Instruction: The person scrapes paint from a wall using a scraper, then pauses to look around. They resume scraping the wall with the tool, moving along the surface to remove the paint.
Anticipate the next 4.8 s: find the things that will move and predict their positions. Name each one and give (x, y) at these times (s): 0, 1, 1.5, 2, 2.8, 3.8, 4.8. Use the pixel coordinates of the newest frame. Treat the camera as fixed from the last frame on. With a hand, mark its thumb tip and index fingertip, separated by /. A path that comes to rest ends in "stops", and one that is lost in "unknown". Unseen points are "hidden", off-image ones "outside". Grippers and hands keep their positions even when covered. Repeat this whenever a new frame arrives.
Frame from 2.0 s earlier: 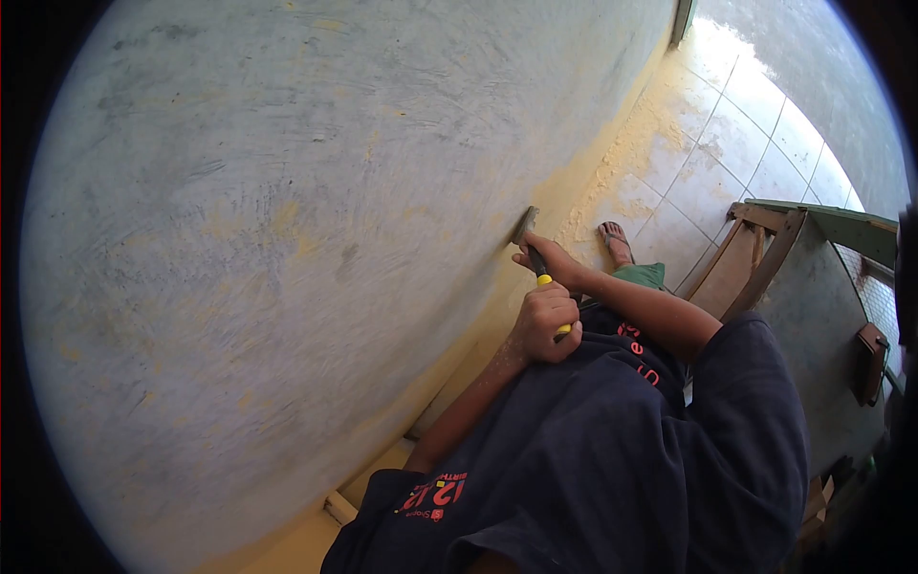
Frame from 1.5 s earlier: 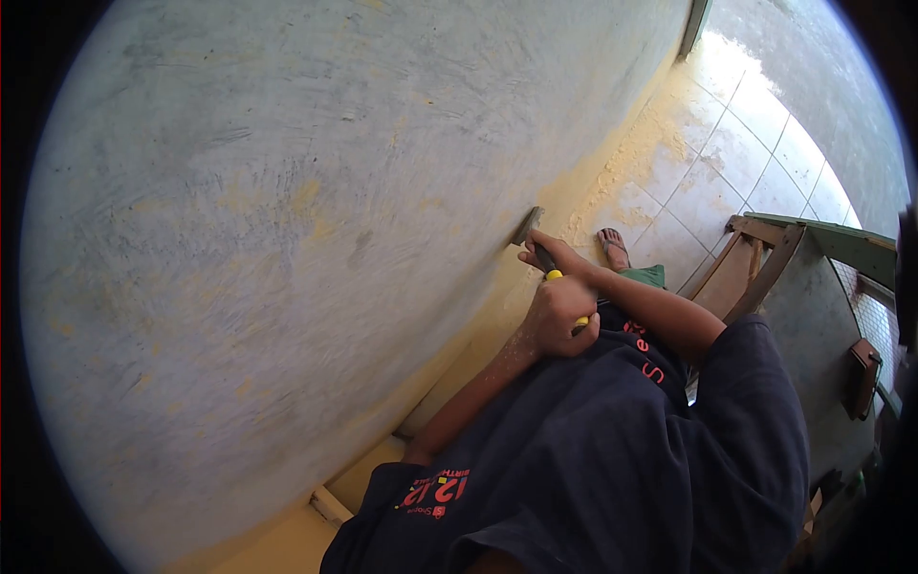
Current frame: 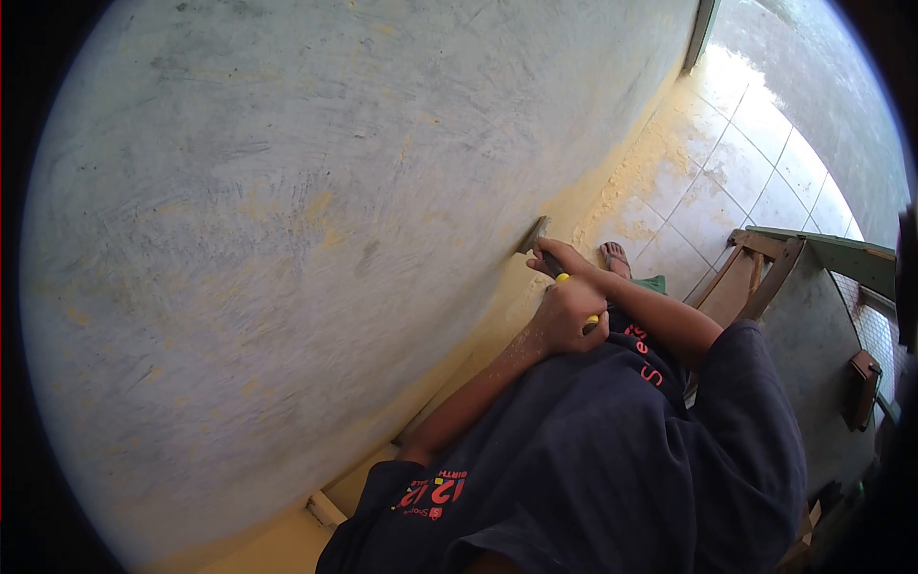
left hand: (605, 314)/(595, 312) (615, 311)/(602, 311) (623, 315)/(606, 315) (624, 308)/(610, 310) (616, 307)/(604, 307) (612, 310)/(599, 311) (617, 297)/(603, 299)

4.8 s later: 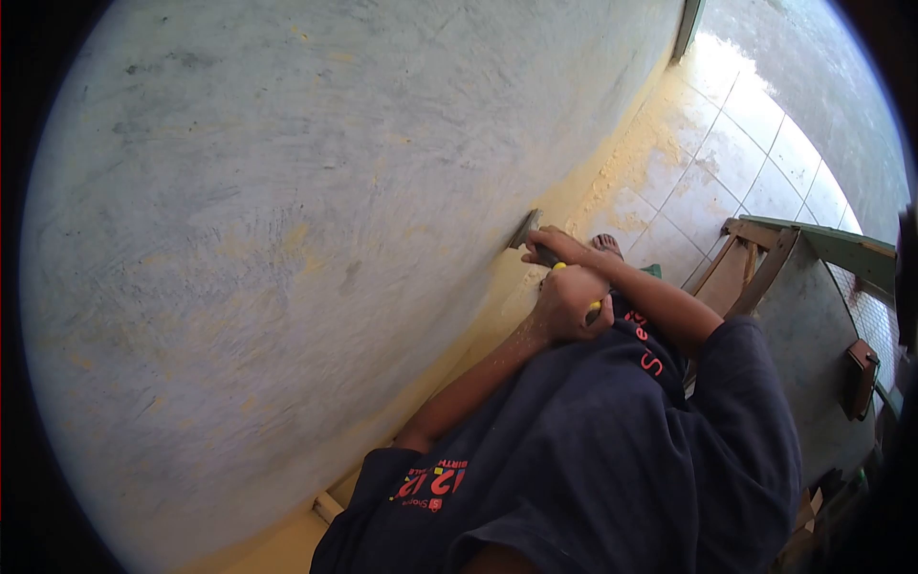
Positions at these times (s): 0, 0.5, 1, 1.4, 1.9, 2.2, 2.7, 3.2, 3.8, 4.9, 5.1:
left hand: (606, 300)/(592, 301) (592, 307)/(579, 308) (603, 302)/(591, 306) (608, 303)/(596, 305) (598, 312)/(586, 314) (587, 331)/(571, 331) (611, 318)/(597, 320) stops

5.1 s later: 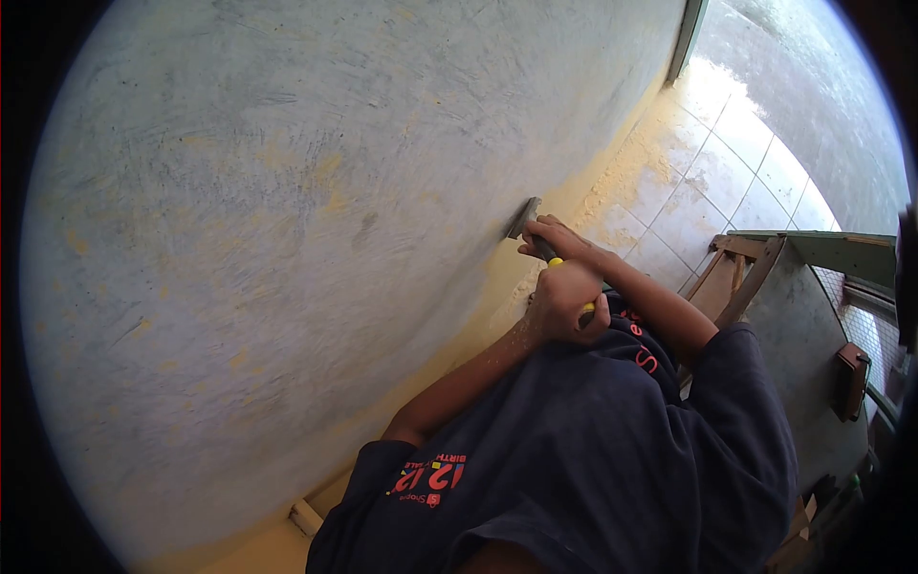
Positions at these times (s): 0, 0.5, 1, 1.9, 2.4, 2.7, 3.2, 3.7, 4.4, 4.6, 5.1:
left hand: (601, 296)/(588, 300) (600, 290)/(588, 294) (599, 282)/(588, 287) (604, 288)/(593, 291) (604, 281)/(592, 287) (606, 277)/(593, 282) (601, 280)/(590, 285) (603, 284)/(591, 290) (608, 272)/(597, 277) (608, 276)/(595, 283) (599, 277)/(584, 282)

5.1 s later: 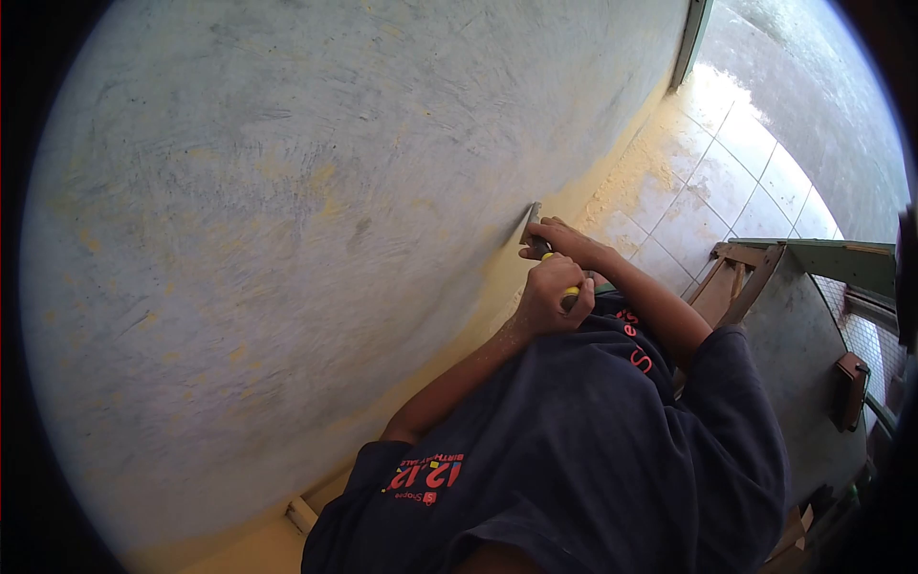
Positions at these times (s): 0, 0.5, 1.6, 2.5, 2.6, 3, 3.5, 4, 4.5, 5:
paint scraper with yellow and black handle: (542, 250) (529, 270) (524, 269) (530, 270) (531, 274) (533, 268) (545, 265) (569, 258) (540, 271) (536, 278)
left hand: (591, 283)/(576, 288) (570, 306)/(551, 299) (564, 327)/(546, 327) (576, 319)/(560, 326) (576, 320)/(560, 326) (579, 314)/(563, 322) (561, 300)/(547, 283) (575, 302)/(576, 284) (586, 331)/(570, 327) (578, 346)/(567, 341)
right hand: (526, 255)/(531, 243) (530, 276)/(516, 258) (498, 268)/(507, 260) (505, 270)/(515, 262) (504, 271)/(515, 263) (507, 270)/(519, 261) (541, 266)/(542, 250) (575, 248)/(564, 237) (529, 234)/(521, 245) (522, 234)/(514, 249)

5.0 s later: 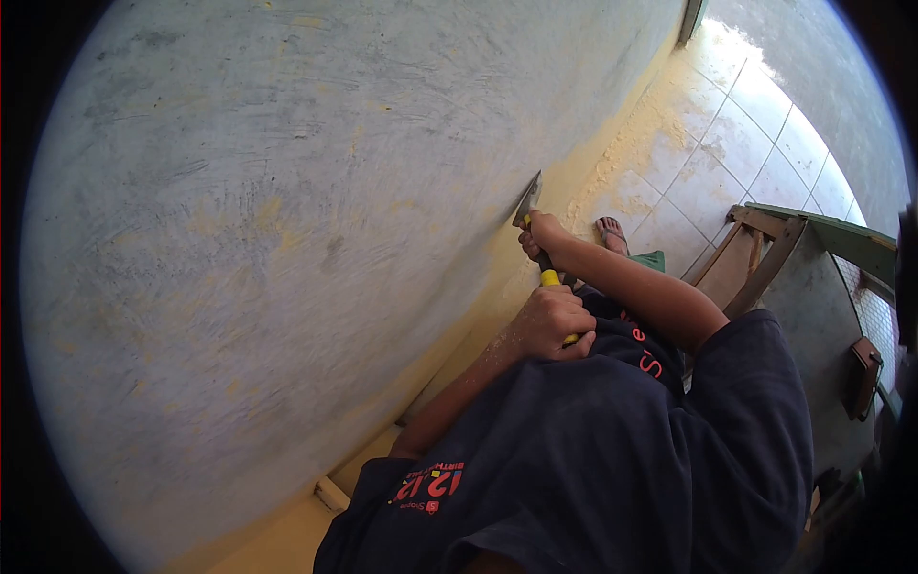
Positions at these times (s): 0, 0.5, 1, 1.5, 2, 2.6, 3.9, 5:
left hand: (589, 339)/(578, 334) (587, 336)/(577, 336) (596, 332)/(587, 330) (612, 331)/(600, 329) (609, 330)/(600, 327) (612, 322)/(599, 322) (616, 328)/(603, 328) (624, 318)/(610, 318)

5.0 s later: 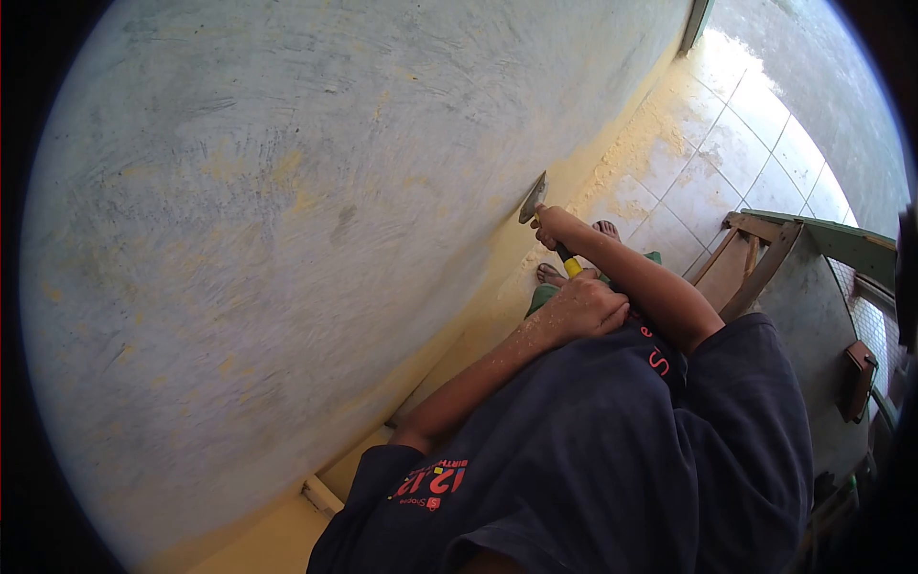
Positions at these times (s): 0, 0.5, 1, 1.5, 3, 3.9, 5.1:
paint scraper with yellow and black handle: (562, 251) (566, 249) (567, 246) (570, 242) (547, 258) (542, 260) (554, 253)
left hand: (625, 312)/(611, 313) (629, 306)/(617, 306) (630, 304)/(618, 303) (631, 299)/(621, 296) (595, 333)/(581, 335) (598, 320)/(580, 327) (615, 303)/(596, 314)

